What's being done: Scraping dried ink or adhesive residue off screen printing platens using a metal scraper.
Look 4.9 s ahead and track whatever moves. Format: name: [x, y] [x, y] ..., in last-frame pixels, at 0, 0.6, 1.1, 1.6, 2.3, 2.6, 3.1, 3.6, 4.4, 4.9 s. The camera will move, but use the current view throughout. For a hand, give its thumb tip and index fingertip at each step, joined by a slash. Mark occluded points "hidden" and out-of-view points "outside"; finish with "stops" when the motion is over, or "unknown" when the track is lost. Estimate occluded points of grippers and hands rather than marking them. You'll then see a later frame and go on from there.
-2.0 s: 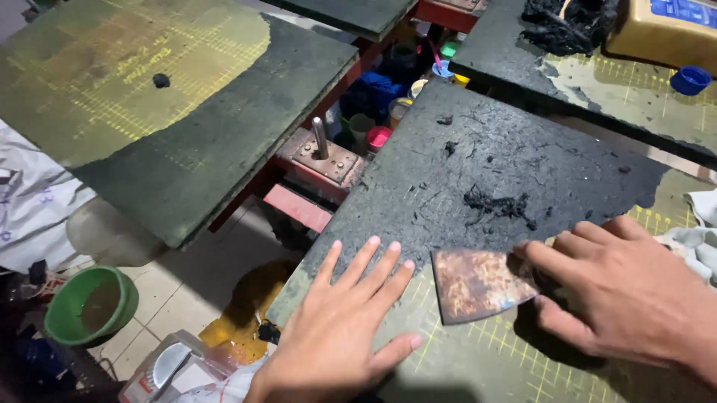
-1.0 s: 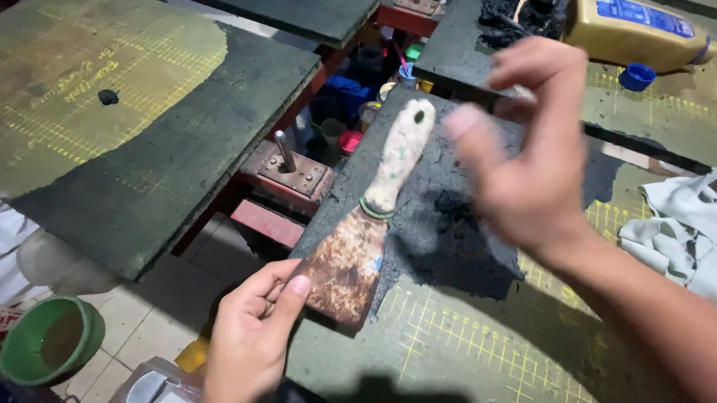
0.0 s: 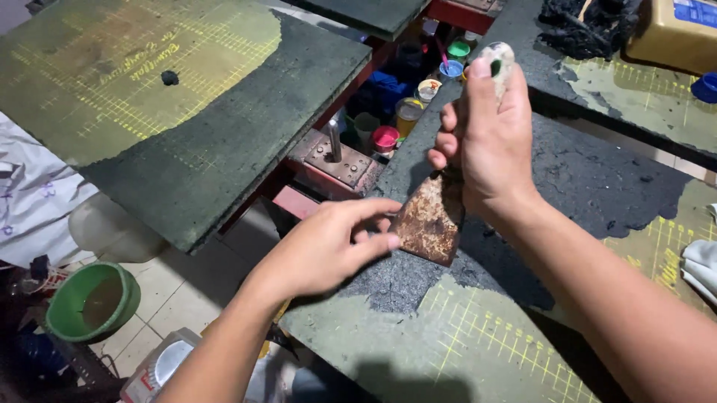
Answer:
rusty metal scraper with white handle: [450, 179] [437, 181] [445, 184] [443, 184] [470, 172] [511, 184] [501, 193] [498, 195] [507, 193] [507, 199]
left hand: [396, 240]/[400, 212] [392, 231]/[385, 232] [391, 232]/[380, 238] [389, 229]/[386, 236] [388, 232]/[395, 216] [420, 331]/[420, 277] [430, 365]/[429, 296] [440, 382]/[429, 294] [440, 388]/[429, 294] [435, 374]/[426, 295]
right hand: [476, 63]/[471, 75] [449, 71]/[451, 86] [445, 110]/[426, 133] [454, 98]/[452, 131] [497, 71]/[475, 112] [526, 93]/[496, 137] [508, 108]/[480, 142] [504, 109]/[476, 147] [527, 100]/[492, 142] [517, 108]/[497, 142]

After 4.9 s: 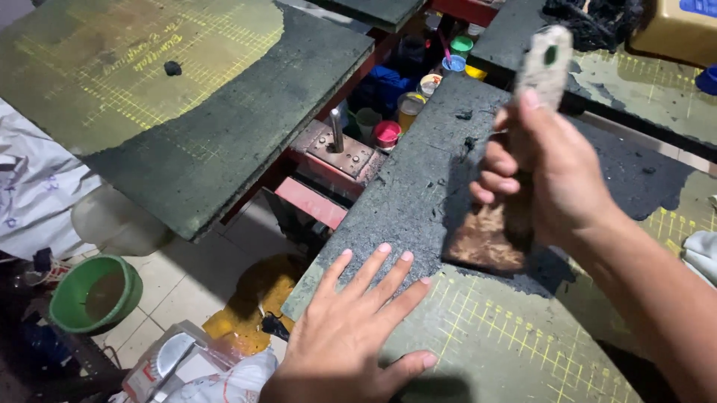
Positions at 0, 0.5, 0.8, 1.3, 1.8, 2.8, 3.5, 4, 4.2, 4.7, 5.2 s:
rusty metal scraper with white handle: [510, 185] [510, 186] [510, 189] [506, 186] [507, 182] [504, 192] [508, 193] [518, 172] [505, 185] [506, 186] [510, 206]
left hand: [436, 359]/[427, 282] [445, 368]/[429, 280] [442, 367]/[428, 279] [445, 367]/[430, 279] [444, 365]/[428, 278] [447, 336]/[434, 268] [451, 332]/[432, 257] [442, 322]/[437, 271] [433, 324]/[427, 273] [431, 328]/[423, 268] [432, 325]/[425, 266]
right hand: [521, 92]/[500, 128] [520, 95]/[505, 132] [513, 98]/[500, 140] [510, 101]/[497, 140] [511, 98]/[498, 138] [497, 110]/[503, 152] [527, 92]/[506, 129] [520, 91]/[509, 120] [504, 104]/[492, 143] [502, 104]/[502, 148] [512, 115]/[502, 151]

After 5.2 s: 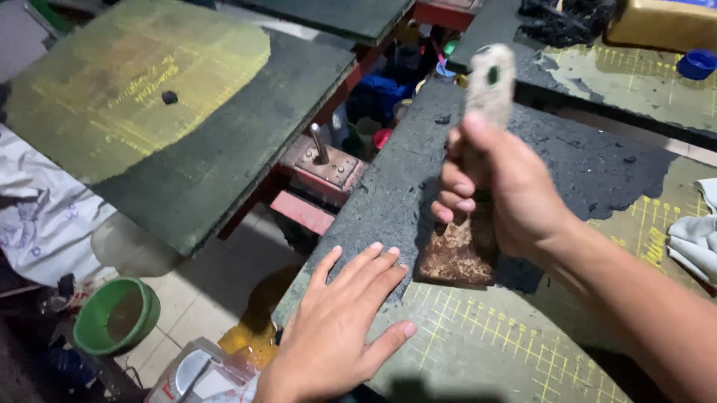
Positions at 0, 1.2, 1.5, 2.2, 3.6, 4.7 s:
rusty metal scraper with white handle: [473, 204] [512, 307] [531, 309] [521, 303] [517, 309] [506, 306]
left hand: [411, 322]/[405, 266] [409, 280]/[420, 267] [408, 313]/[408, 257] [405, 314]/[406, 255] [408, 307]/[415, 259] [455, 332]/[422, 245]
right hand: [466, 117]/[462, 152] [548, 340]/[495, 289] [550, 343]/[513, 287] [540, 334]/[506, 281] [529, 347]/[504, 284] [531, 356]/[488, 287]

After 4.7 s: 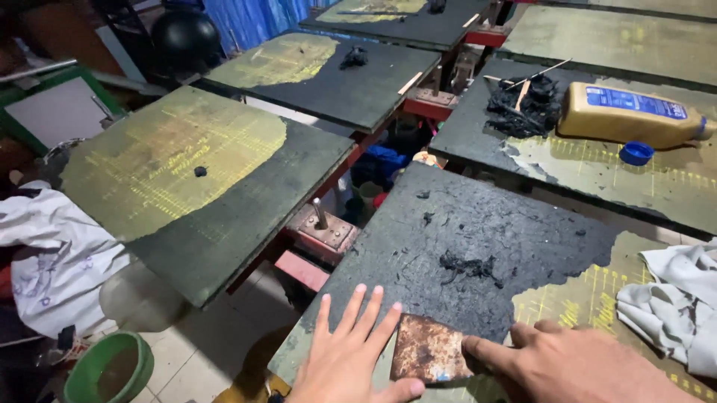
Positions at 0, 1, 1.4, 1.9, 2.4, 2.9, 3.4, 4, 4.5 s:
rusty metal scraper with white handle: [475, 358] [467, 343] [477, 354] [475, 358] [482, 333] [455, 274] [431, 302] [392, 224] [396, 225]
left hand: [425, 378]/[403, 301] [414, 381]/[395, 304] [417, 395]/[393, 303] [415, 388]/[394, 305] [421, 395]/[392, 301] [410, 372]/[399, 324] [365, 323]/[377, 309] [368, 270]/[373, 261] [363, 268]/[366, 271]
right hand: outside/[460, 341] [474, 367]/[478, 340] [485, 392]/[478, 345] [488, 402]/[467, 349] [483, 367]/[477, 332] [480, 290]/[467, 255] [462, 313]/[441, 284] [421, 127]/[398, 155] [421, 140]/[410, 164]

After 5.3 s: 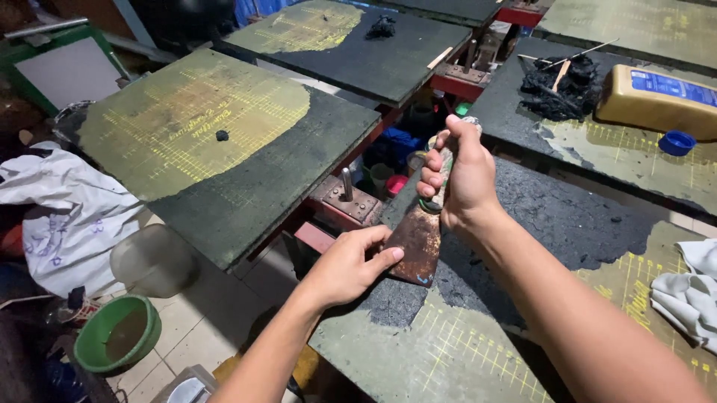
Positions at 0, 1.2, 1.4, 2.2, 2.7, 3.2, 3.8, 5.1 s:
rusty metal scraper with white handle: [428, 206] [454, 210] [451, 212] [461, 210] [460, 218] [455, 223] [457, 224] [459, 217]
left hand: [397, 253]/[394, 257] [421, 321]/[422, 295] [416, 318]/[420, 296] [404, 305]/[401, 283] [409, 311]/[415, 269] [407, 311]/[415, 277] [408, 310]/[415, 279] [411, 309]/[413, 274]
right hand: [451, 116]/[440, 142] [450, 117]/[449, 136] [446, 119]/[445, 138] [459, 101]/[459, 138] [470, 122]/[468, 152] [463, 129]/[467, 157] [462, 130]/[472, 164] [465, 124]/[469, 162]

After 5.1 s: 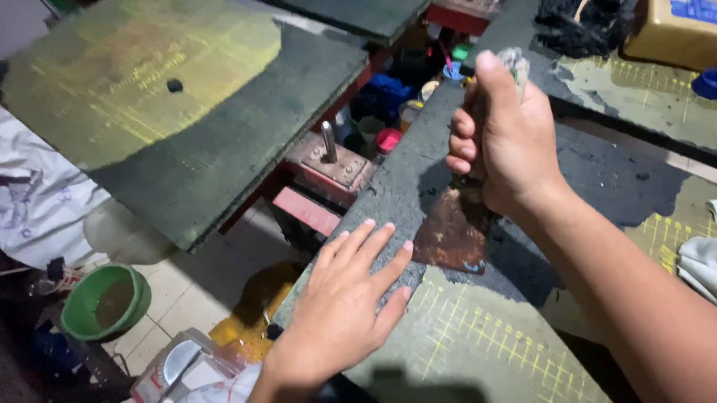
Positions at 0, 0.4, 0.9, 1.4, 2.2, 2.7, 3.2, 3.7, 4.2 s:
rusty metal scraper with white handle: [468, 187] [472, 188] [469, 193] [485, 181] [472, 199] [477, 197] [467, 210] [471, 200] [469, 198]
right hand: [481, 60]/[483, 114] [500, 52]/[493, 102] [491, 60]/[482, 110] [526, 50]/[513, 101] [503, 65]/[495, 122] [514, 53]/[496, 107] [490, 72]/[484, 127] [503, 68]/[488, 116] [506, 64]/[488, 112]

